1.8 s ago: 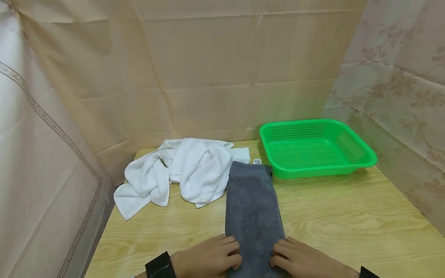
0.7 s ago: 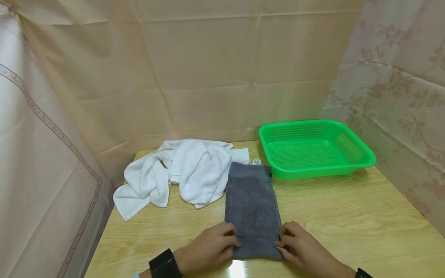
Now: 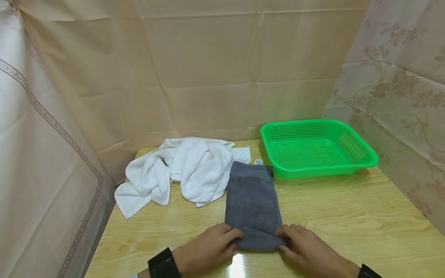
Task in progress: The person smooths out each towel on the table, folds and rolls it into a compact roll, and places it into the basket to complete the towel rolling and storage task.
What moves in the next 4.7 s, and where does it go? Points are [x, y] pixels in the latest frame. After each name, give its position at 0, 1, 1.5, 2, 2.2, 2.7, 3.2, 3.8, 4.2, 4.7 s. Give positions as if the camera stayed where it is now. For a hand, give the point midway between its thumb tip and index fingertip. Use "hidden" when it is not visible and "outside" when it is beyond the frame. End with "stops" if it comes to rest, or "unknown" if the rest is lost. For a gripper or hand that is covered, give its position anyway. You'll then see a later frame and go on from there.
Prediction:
dark gray towel: [253, 208] [252, 205] [252, 208] [251, 209] [251, 209] [250, 209] [250, 209] [249, 224] stops
left hand: [240, 242] [236, 237] [237, 227] [237, 236] [236, 234] [236, 224] [235, 226] [235, 225] [237, 233] [236, 224]
right hand: [277, 242] [275, 237] [275, 230] [271, 235] [273, 235] [274, 226] [273, 233] [272, 227] [270, 235] [270, 225]

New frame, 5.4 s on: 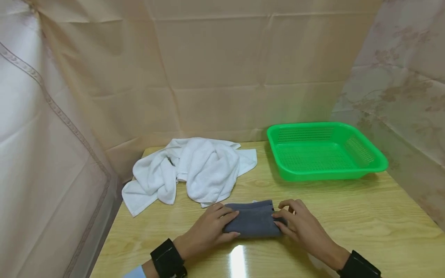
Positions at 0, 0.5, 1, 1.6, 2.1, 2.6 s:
dark gray towel: [252, 220] [253, 217] [252, 220] [246, 212] [247, 206] hidden
left hand: [240, 224] [240, 219] [242, 221] [244, 213] [237, 205] unknown
right hand: [273, 222] [272, 217] [268, 212] [249, 214] [255, 209] unknown

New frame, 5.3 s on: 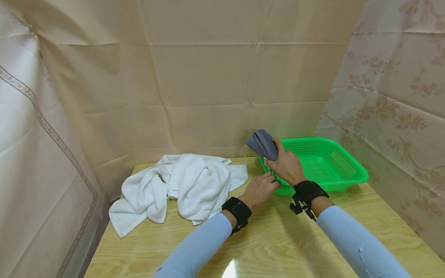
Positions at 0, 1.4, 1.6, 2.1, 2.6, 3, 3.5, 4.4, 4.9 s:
dark gray towel: [263, 145] [276, 147] [277, 147] [282, 148] [282, 150] [282, 152] [281, 154] [279, 159] [278, 160]
right hand: [271, 149] [284, 151] [286, 152] [290, 153] [290, 155] [291, 156] [289, 157] [289, 164] [288, 166]

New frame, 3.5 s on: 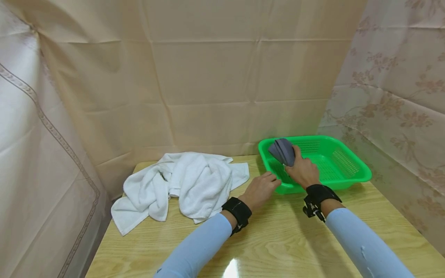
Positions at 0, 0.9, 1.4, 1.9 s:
right hand: [291, 155] [291, 162] [290, 165] unknown

